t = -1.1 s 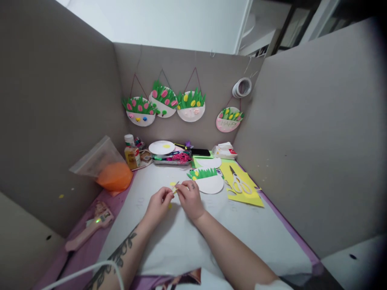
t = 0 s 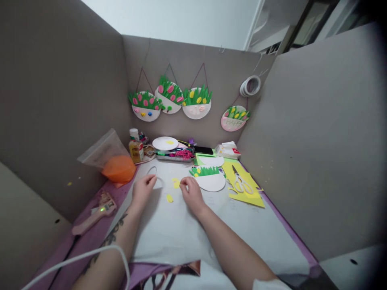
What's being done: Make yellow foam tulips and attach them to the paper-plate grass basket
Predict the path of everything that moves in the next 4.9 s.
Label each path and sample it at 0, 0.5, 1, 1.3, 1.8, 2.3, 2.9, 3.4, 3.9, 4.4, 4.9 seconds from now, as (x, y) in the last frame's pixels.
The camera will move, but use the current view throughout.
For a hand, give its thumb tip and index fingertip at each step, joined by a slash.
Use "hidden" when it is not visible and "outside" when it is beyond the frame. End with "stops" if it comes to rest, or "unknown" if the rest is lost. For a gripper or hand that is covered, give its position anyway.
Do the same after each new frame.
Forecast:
thin tape roll: (151, 174) (149, 181) stops
yellow foam tulip piece: (170, 198) (167, 198) (174, 186) (171, 190) (174, 186) stops
left hand: (157, 178)/(157, 177) (156, 185)/(157, 183) (173, 186)/(172, 189) (170, 183)/(172, 190) (170, 185)/(171, 189) (170, 186)/(172, 190) stops
right hand: (183, 186)/(180, 184) (173, 199)/(169, 192) (176, 189)/(176, 185) (181, 188)/(178, 187) (179, 187)/(182, 179) (178, 188)/(178, 190) (179, 187)/(178, 189) (177, 189)/(178, 192) (176, 187)/(177, 191) (180, 186)/(180, 190) (179, 188)/(175, 189)

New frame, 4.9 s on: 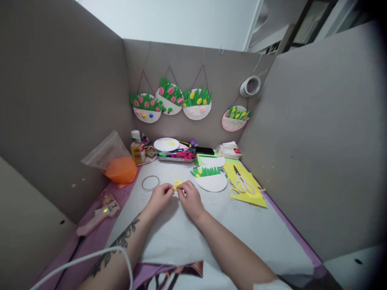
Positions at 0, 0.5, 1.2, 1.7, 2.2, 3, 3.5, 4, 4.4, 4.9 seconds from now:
yellow foam tulip piece: (175, 188) (176, 190) (176, 189) (177, 187) (178, 185) (175, 186) (177, 187) (210, 181) (203, 181) (222, 175)
left hand: (173, 189)/(175, 193) (174, 191)/(177, 195) (174, 191)/(176, 195) (173, 189)/(175, 193) (168, 182)/(168, 185) (174, 189)/(178, 189) (173, 187)/(173, 190) (184, 188)/(183, 192) (195, 185)/(194, 186) (205, 180)/(205, 179)
right hand: (181, 189)/(177, 190) (179, 189)/(175, 190) (180, 188)/(177, 190) (187, 183)/(184, 185) (182, 179)/(180, 180) (178, 187)/(175, 188) (181, 184)/(182, 186) (207, 177)/(207, 178) (208, 178)/(208, 180) (225, 174)/(227, 176)

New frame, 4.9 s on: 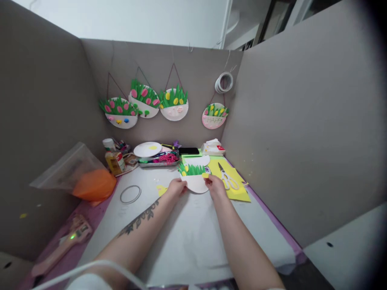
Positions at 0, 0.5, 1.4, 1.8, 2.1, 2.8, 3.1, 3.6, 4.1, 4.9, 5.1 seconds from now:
yellow foam tulip piece: (206, 176) (182, 183) (170, 188) (170, 187) (172, 186) (168, 187) (166, 187) (164, 189) (161, 185) (163, 186) (164, 185)
paper-plate basket with green grass: (195, 179) (169, 183) (170, 192) (170, 190) (170, 191) (168, 193) (166, 194) (164, 195) (162, 188) stops
left hand: (188, 183)/(188, 183) (152, 190)/(155, 188) (156, 196)/(160, 193) (156, 196)/(161, 193) (158, 198)/(163, 196) (155, 193)/(158, 188) (163, 197)/(163, 187) (159, 203)/(161, 190) (154, 197)/(156, 189) stops
right hand: (208, 174)/(210, 176) (188, 179)/(188, 181) (176, 184)/(175, 187) (177, 183)/(175, 185) (176, 183)/(174, 185) (170, 184)/(172, 183) (167, 187)/(170, 186) (166, 188)/(170, 186) (169, 191)/(164, 188) (170, 190)/(166, 190) (171, 189)/(166, 190)

